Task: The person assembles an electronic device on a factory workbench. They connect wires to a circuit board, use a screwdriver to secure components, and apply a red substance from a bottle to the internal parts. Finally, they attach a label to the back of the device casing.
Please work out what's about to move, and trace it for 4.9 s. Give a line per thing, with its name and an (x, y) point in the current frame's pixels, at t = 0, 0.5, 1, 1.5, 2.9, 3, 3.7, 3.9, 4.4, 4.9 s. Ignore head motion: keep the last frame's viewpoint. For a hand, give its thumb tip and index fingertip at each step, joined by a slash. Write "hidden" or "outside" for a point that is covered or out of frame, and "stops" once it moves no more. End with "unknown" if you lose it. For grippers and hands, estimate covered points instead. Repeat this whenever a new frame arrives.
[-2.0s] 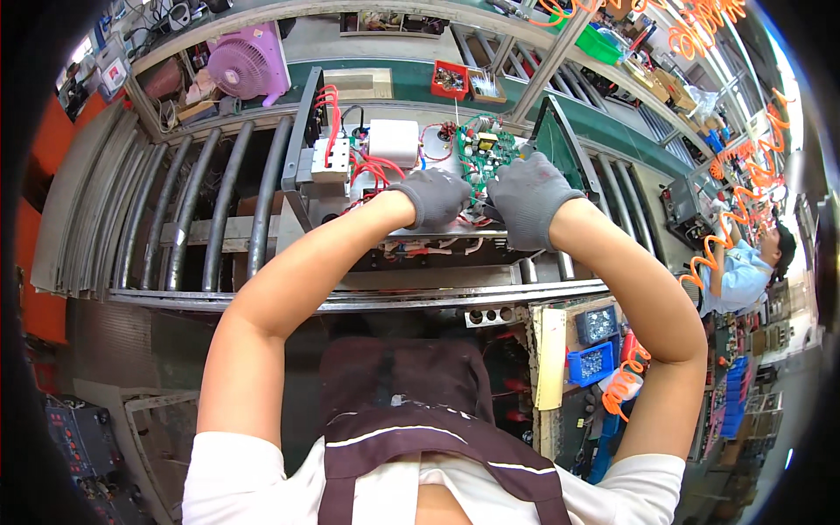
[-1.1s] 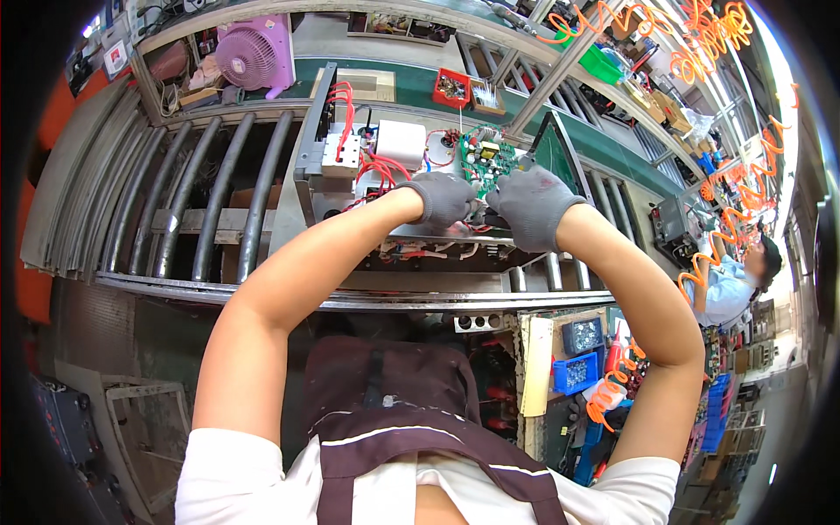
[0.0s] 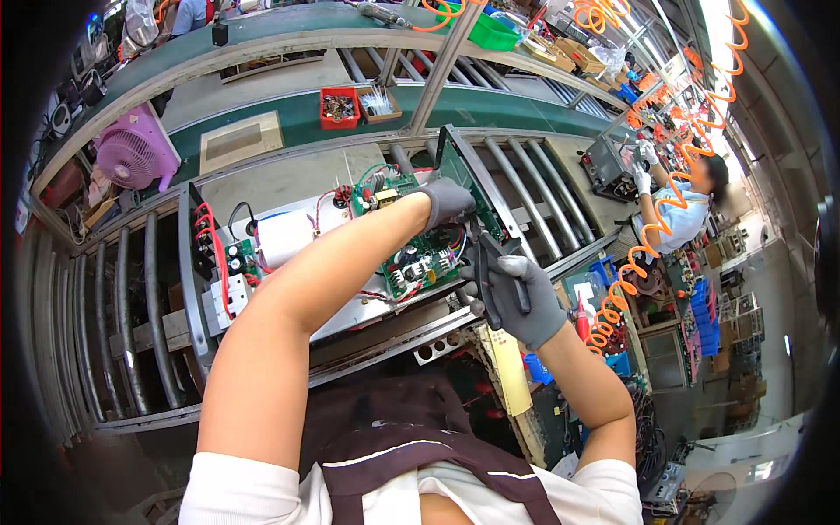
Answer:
black-handled wire cutters: (491, 273) (475, 252) (469, 239) (405, 170) (382, 173) (383, 173) (372, 208) (374, 208) (372, 191) hidden
white cable tie offcuts: hidden (448, 167) (456, 167) hidden (345, 187) (338, 176) (349, 209) (347, 217) (337, 189) (98, 298)
left hand: (462, 207)/(461, 207) (448, 187)/(441, 192) (458, 187)/(448, 193) (355, 159)/(357, 160) (334, 190)/(335, 196) (334, 181)/(338, 184) (341, 216)/(340, 218) (341, 224)/(335, 230) (331, 196)/(324, 202) (98, 303)/(103, 300)
right hand: (504, 261)/(478, 254) (496, 231)/(454, 231) (483, 221)/(448, 217) (427, 190)/(400, 152) (400, 166)/(377, 169) (406, 163)/(385, 167) (390, 204)/(365, 210) (395, 203)/(367, 205) (392, 189)/(368, 186) (505, 154)/(497, 140)

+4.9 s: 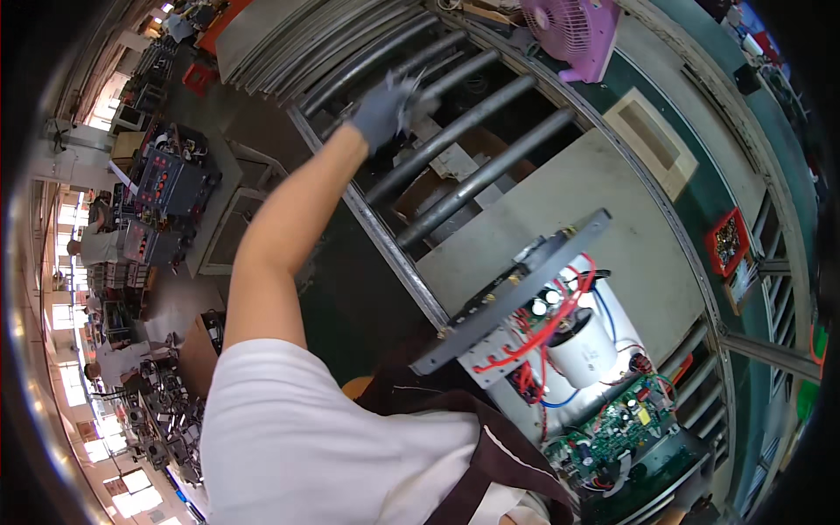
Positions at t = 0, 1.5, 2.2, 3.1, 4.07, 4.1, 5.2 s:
open welding machine chassis: (584, 381) (581, 370) (573, 386) (617, 336) (632, 317) stops
red squeeze bottle: hidden hidden outside outside (574, 504) (574, 503) (578, 463)
left hand: (412, 86)/(420, 87) (467, 284)/(483, 257) (469, 330)/(484, 322) (622, 145)/(640, 156) (658, 117)/(674, 117) (659, 119)/(676, 120) (660, 124)/(674, 131)
right hand: (698, 462)/(713, 446) (503, 515)/(514, 523) outside outside (587, 474)/(595, 493) (587, 474)/(595, 492) (590, 463)/(598, 451)

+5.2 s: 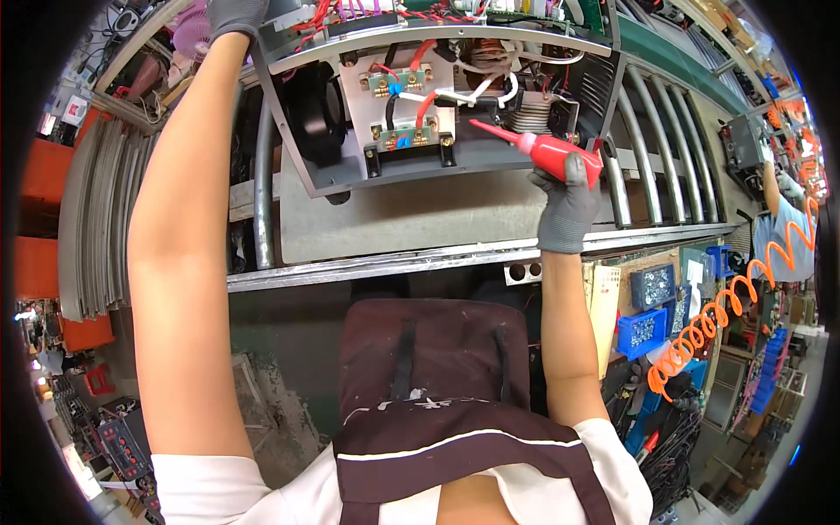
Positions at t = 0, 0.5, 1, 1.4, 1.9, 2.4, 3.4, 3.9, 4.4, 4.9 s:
red squeeze bottle: (558, 157) (548, 130) (540, 130) (584, 182) (587, 221) (624, 205) (601, 154) (608, 158) (634, 171) (653, 182)
left hand: outside (235, 21)/(247, 8) (228, 28)/(242, 14) (236, 9)/(248, 1) (230, 15)/(242, 4) (227, 38)/(238, 23) (225, 34)/(237, 20) (225, 38)/(239, 21) (223, 40)/(237, 22) (212, 55)/(223, 40)
right hand: (576, 157)/(569, 150) (557, 123)/(565, 120) (540, 122)/(553, 120) (617, 185)/(592, 173) (624, 234)/(590, 206) (608, 211)/(654, 194) (571, 150)/(625, 144) (581, 152)/(631, 148) unknown

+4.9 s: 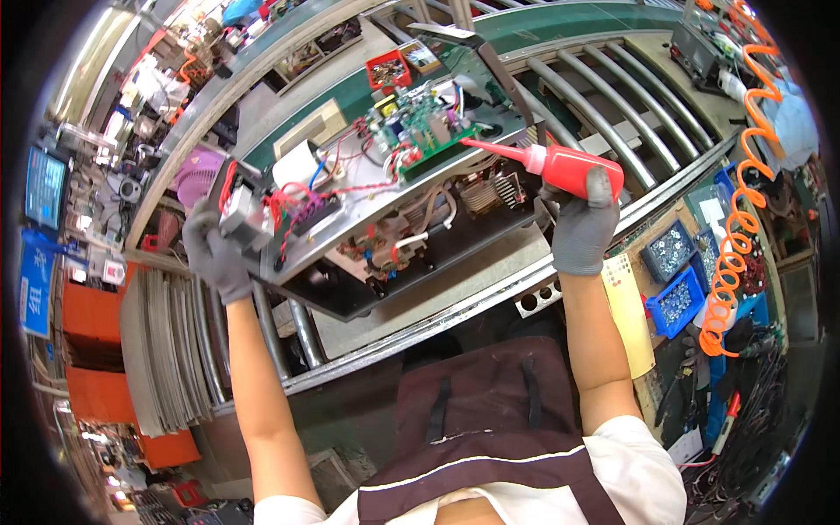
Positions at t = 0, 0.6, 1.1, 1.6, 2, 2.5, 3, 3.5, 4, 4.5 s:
open welding machine chassis: (381, 184) (381, 221) (374, 217) (372, 223) (386, 218) (340, 223) (320, 208) (309, 208) (307, 210) (315, 218)
red squeeze bottle: (574, 172) (594, 229) (590, 217) (600, 228) (555, 243) (398, 182) (299, 173) (293, 166) (286, 162) (333, 174)
left hand: (209, 228)/(211, 217) (232, 314)/(228, 307) (235, 316)/(227, 309) (239, 319)/(233, 313) (240, 302)/(225, 287) (253, 300)/(244, 282) (272, 315)/(260, 294) (260, 314)/(256, 301) (260, 319)/(256, 305) (252, 325)/(251, 310)
right hand: (601, 167)/(579, 158) (601, 232)/(606, 220) (594, 217)/(601, 209) (616, 229)/(607, 216) (588, 259)/(564, 219) (405, 173)/(410, 152) (295, 157)/(307, 157) (287, 153)/(303, 150) (278, 149)/(295, 147) (331, 170)/(340, 150)

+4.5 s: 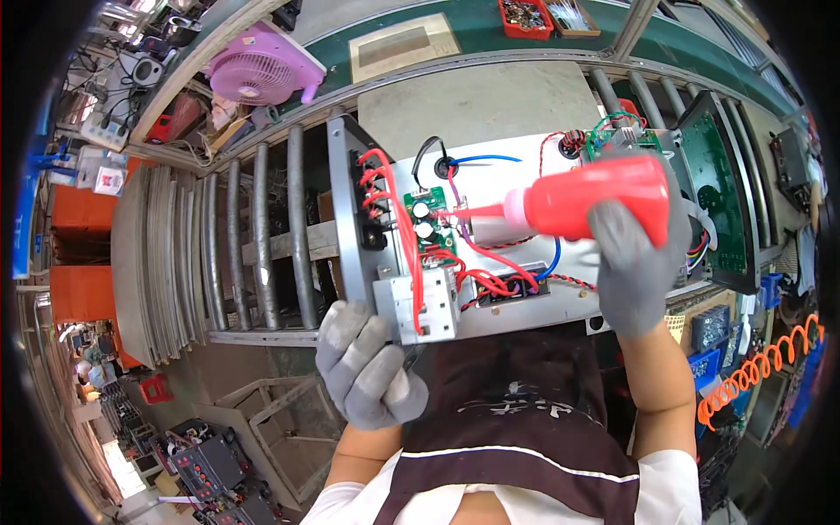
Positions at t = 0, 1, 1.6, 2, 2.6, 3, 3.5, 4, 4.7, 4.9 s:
open welding machine chassis: (532, 243) (509, 207) (524, 208) (518, 211) (506, 207) (485, 231) (478, 239) (482, 252) (506, 225) (499, 226)
red squeeze bottle: (588, 201) (538, 204) (543, 227) (545, 252) (594, 207) (539, 172) (539, 177) (526, 174) (527, 90) (486, 88)
left hand: (392, 373)/(391, 350) (460, 392)/(461, 402) (421, 418)/(430, 405) (435, 425)/(437, 400) (427, 414)/(426, 389) (426, 410)/(422, 380) (406, 410)/(408, 380) (400, 402)/(403, 375) (382, 404)/(383, 375) (379, 410)/(379, 377)
right hand: (596, 202)/(605, 172) (513, 215)/(553, 165) (509, 254)/(565, 186) (514, 303)/(556, 220) (589, 218)/(623, 156) (501, 200)/(529, 138) (509, 208)/(533, 140) (486, 205)/(515, 146) (512, 85)/(530, 73) (473, 69)/(485, 84)

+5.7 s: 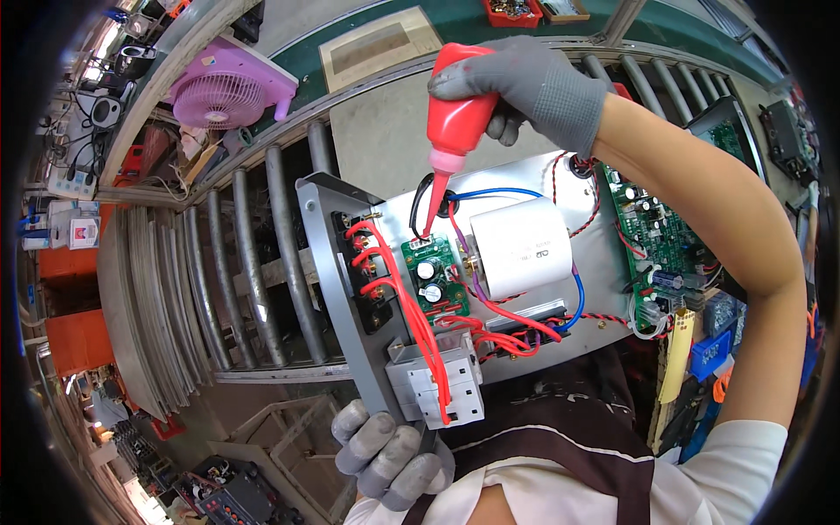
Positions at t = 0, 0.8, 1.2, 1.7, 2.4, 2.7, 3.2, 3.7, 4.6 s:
open welding machine chassis: (538, 269) (578, 293) (613, 302) (612, 290) (636, 307) (648, 332) (640, 293) (541, 213) (276, 208)
red squeeze bottle: (459, 105) (775, 246) (639, 352) (632, 321) (636, 335) (648, 364) (770, 297) (738, 322) (709, 342)
left hand: (443, 491)/(429, 459) (443, 455)/(447, 434) (498, 444)/(515, 424) (512, 435)/(523, 415) (503, 419)/(526, 412) (485, 406)/(516, 396) (440, 405)/(446, 392) (335, 382)/(306, 366) (142, 331)/(147, 325)
right hand: (436, 84)/(457, 99) (758, 257)/(773, 194) (651, 358)/(652, 340) (638, 329)/(642, 311) (642, 341)/(643, 329) (639, 369)/(668, 363) (780, 318)/(768, 287) (751, 335)/(740, 315) (712, 355)/(701, 335)

